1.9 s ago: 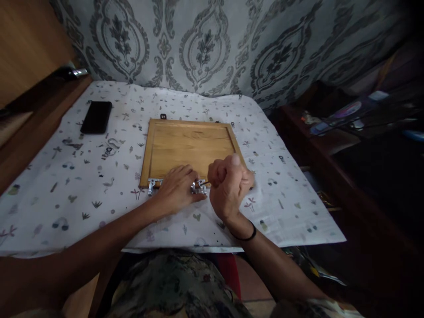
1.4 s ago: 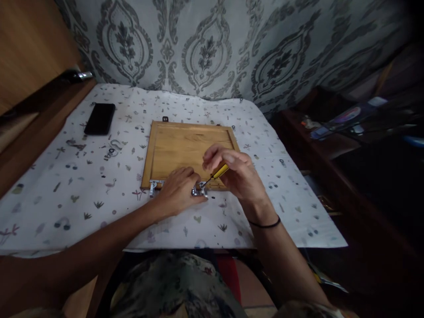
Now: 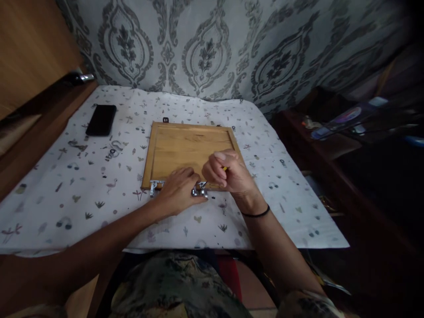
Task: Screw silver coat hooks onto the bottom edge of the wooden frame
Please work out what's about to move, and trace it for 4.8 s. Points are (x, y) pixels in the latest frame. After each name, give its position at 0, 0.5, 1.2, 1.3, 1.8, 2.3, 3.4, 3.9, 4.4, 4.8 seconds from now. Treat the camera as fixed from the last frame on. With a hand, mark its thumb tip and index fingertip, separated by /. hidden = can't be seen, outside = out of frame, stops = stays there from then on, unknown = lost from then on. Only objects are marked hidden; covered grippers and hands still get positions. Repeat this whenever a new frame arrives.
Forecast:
right hand: (214, 148)/(224, 177) (243, 138)/(230, 174) (226, 143)/(227, 181) (234, 146)/(229, 184) (210, 162)/(204, 169) (224, 145)/(215, 145) (237, 148)/(226, 183) (222, 163)/(214, 181) (220, 141)/(225, 173) (233, 133)/(221, 165)

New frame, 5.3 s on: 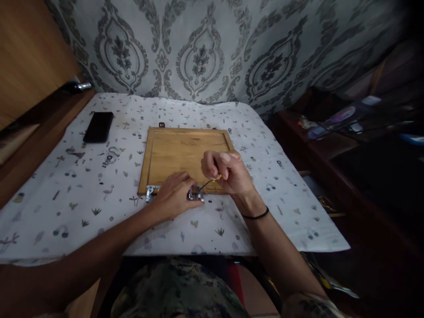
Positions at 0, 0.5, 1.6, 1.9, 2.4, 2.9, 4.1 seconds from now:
right hand: (218, 153)/(226, 181) (219, 145)/(220, 180) (206, 158)/(216, 182) (226, 149)/(215, 178) (203, 163)/(188, 139) (218, 151)/(216, 156) (214, 155)/(218, 186)

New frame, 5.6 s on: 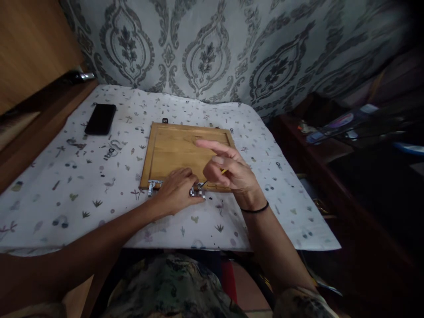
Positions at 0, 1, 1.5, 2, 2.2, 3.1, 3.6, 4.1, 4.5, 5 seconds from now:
yellow-handled screwdriver: (215, 177) (212, 174) (212, 178) (224, 174) (218, 174) (215, 176) (212, 176) (211, 174) (214, 172) (212, 171)
right hand: (211, 156)/(194, 146) (207, 154)/(195, 154) (221, 154)/(212, 156) (237, 145)/(231, 149) (232, 145)/(223, 150) (231, 151)/(223, 153) (215, 153)/(206, 171) (218, 141)/(225, 176) (227, 141)/(221, 169) (213, 149)/(207, 151)

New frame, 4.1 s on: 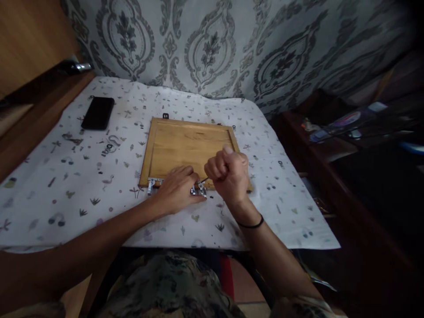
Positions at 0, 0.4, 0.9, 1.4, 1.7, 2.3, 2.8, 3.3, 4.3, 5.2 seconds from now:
right hand: (225, 139)/(229, 175) (234, 138)/(225, 169) (217, 148)/(211, 150) (222, 141)/(211, 150) (214, 146)/(201, 142) (222, 140)/(216, 147) (216, 144)/(208, 149) (218, 142)/(212, 147) (223, 150)/(216, 156) (217, 146)/(227, 173)

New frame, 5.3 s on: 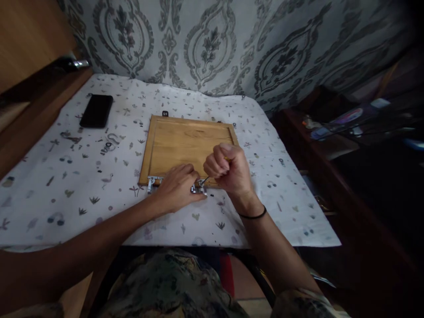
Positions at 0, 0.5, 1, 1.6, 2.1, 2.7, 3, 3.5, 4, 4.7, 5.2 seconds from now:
yellow-handled screwdriver: (215, 172) (211, 177) (240, 185) (245, 202) (240, 212) (222, 202) (158, 203) (160, 199) (164, 195) (165, 188) (165, 191)
left hand: (204, 195)/(198, 183) (204, 193)/(199, 183) (207, 189)/(197, 180) (161, 164)/(160, 165) (168, 181)/(173, 184) (169, 182)/(174, 180) (156, 166)/(160, 170) (107, 146)/(104, 133) (104, 150)/(97, 140) (92, 141)/(96, 141) unknown
right hand: (216, 140)/(227, 169) (213, 145)/(217, 177) (260, 145)/(255, 180) (268, 170)/(252, 198) (248, 190)/(237, 209) (229, 166)/(231, 200) (141, 166)/(163, 189) (154, 162)/(168, 186) (160, 157)/(171, 182) (162, 154)/(174, 181) unknown

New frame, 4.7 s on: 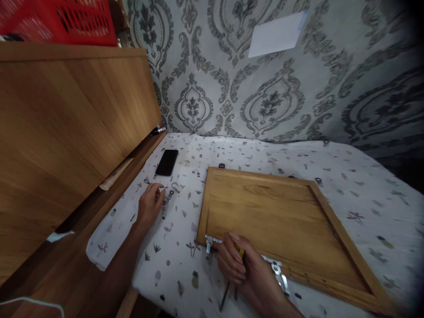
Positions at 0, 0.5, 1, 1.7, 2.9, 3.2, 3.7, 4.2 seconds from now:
yellow-handled screwdriver: (233, 275) (232, 278) (232, 282) (232, 283) (229, 285) (230, 286) (347, 312) outside
silver coat hook: hidden hidden hidden (162, 193) (203, 250) (205, 248) (305, 245) (366, 286)

